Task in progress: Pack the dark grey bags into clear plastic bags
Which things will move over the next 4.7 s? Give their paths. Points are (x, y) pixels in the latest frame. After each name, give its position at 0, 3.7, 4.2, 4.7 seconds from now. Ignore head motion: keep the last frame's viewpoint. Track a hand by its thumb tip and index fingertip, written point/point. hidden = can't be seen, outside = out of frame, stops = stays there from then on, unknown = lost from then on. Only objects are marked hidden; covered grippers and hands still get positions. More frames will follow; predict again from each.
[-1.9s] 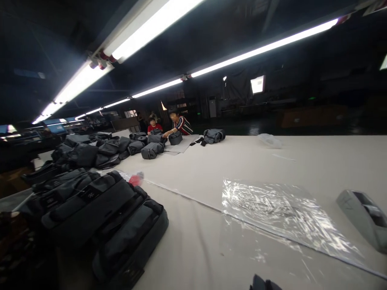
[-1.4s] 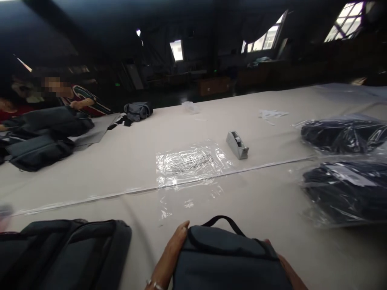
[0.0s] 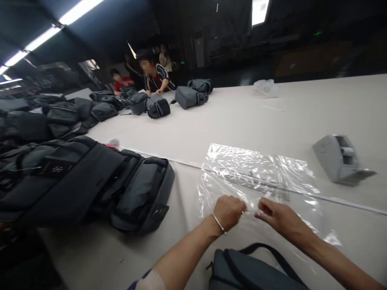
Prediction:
dark grey bag with carry handle: (254, 274) hidden hidden (254, 236)
clear plastic bag: (260, 189) hidden hidden (270, 280)

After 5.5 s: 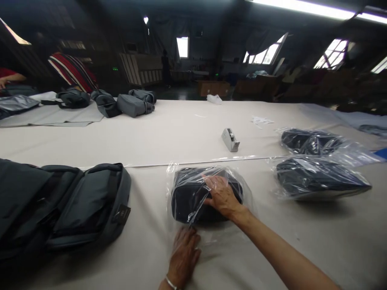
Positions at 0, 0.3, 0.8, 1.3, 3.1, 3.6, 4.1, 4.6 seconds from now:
clear plastic bag: (207, 205) (212, 213) (211, 205) (215, 208) (211, 208) (207, 213) (207, 208) (209, 212)
left hand: (195, 249)/(200, 240) (191, 252)/(197, 236) (194, 242)/(199, 233) (217, 236)/(223, 231) (197, 210)/(215, 204) (195, 232)/(208, 224) (178, 239)/(184, 222) (160, 245)/(153, 229)
right hand: (206, 201)/(203, 180) (208, 199)/(204, 199) (211, 194)/(203, 190) (204, 196)/(194, 191) (244, 234)/(238, 237) (240, 254)/(244, 264) (262, 228)/(265, 216) (269, 239)/(265, 225)

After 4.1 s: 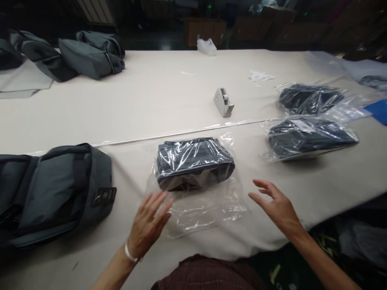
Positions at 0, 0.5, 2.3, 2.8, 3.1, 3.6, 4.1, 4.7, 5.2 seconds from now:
clear plastic bag: (195, 181) (198, 181) (197, 188) (195, 186) (195, 173) (190, 170) (189, 169) (190, 169) (192, 168)
left hand: (166, 213)/(169, 199) (149, 220)/(140, 205) unknown

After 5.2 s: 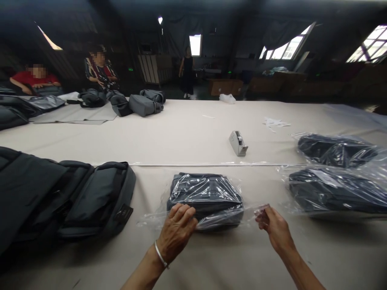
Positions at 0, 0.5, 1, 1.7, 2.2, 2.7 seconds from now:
left hand: (195, 218)/(195, 222) (190, 210)/(195, 213) (191, 205)/(196, 207) (190, 207)/(196, 209) (191, 203)/(192, 207) (189, 196)/(191, 203)

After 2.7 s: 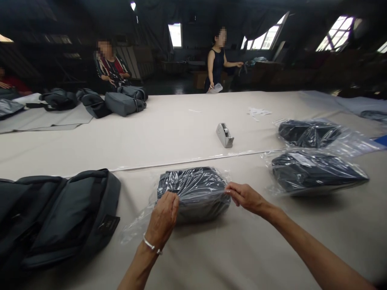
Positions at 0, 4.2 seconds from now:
dark grey bag with carry handle: (193, 194) (197, 183)
clear plastic bag: (190, 197) (198, 185)
right hand: (226, 194)/(228, 197) (201, 179)/(202, 175)

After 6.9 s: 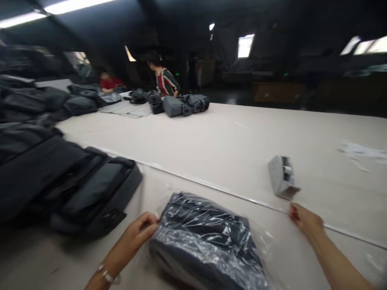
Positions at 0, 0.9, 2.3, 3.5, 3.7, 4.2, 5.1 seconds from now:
dark grey bag with carry handle: (206, 246) (195, 278) (196, 250) (208, 255) (208, 254) (207, 262) outside
clear plastic bag: (207, 244) (194, 274) (192, 247) (201, 250) (205, 247) (205, 251) outside
piece of clear tape: (288, 209) (153, 235) hidden hidden hidden hidden hidden
left hand: (156, 226)/(153, 231) (157, 233)/(156, 234) (164, 234)/(163, 234) (138, 251)/(147, 251) (152, 237)/(160, 242) (145, 224)/(164, 226) outside
right hand: (283, 189)/(284, 196) (158, 246)/(165, 240) (179, 222)/(179, 200) (252, 273)/(259, 234) (258, 272)/(266, 238) outside/(252, 271) outside

